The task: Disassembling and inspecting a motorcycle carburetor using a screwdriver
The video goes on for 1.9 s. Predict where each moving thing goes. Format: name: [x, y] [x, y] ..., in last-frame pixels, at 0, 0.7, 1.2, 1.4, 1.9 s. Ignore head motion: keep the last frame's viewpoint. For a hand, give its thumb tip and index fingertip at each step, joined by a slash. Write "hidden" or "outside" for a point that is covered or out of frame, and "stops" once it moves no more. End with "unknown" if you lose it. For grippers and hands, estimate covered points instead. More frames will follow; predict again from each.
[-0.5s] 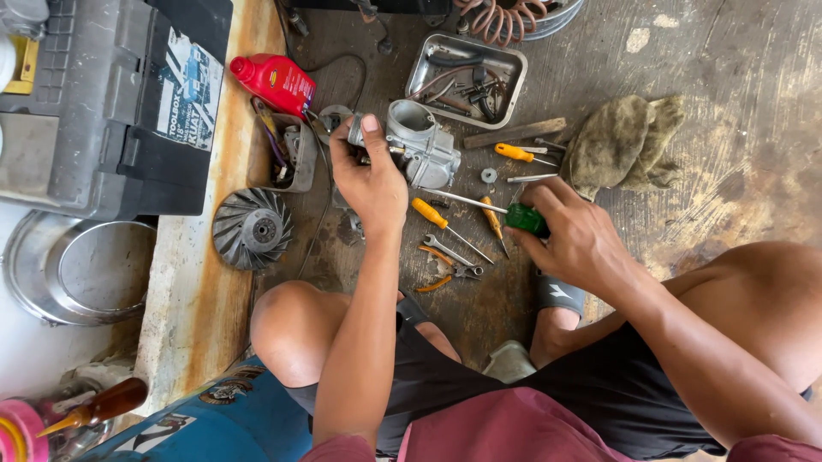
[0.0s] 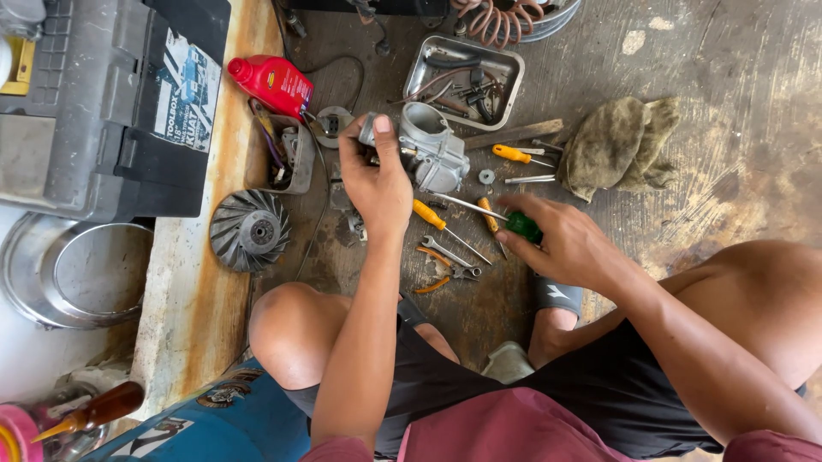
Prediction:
silver metal carburetor: [425, 146] [436, 137] [442, 137] [445, 139] [461, 142]
green-handled screwdriver: [497, 216] [511, 204] [492, 211] [486, 218] [489, 237]
left hand: [384, 120]/[377, 120] [392, 148]/[383, 108] [405, 155]/[398, 122] [420, 150]/[407, 124] [444, 144]/[425, 117]
right hand: [502, 238]/[503, 204] [523, 224]/[514, 207] [507, 222]/[497, 220] [498, 226]/[483, 226] [482, 241]/[490, 233]

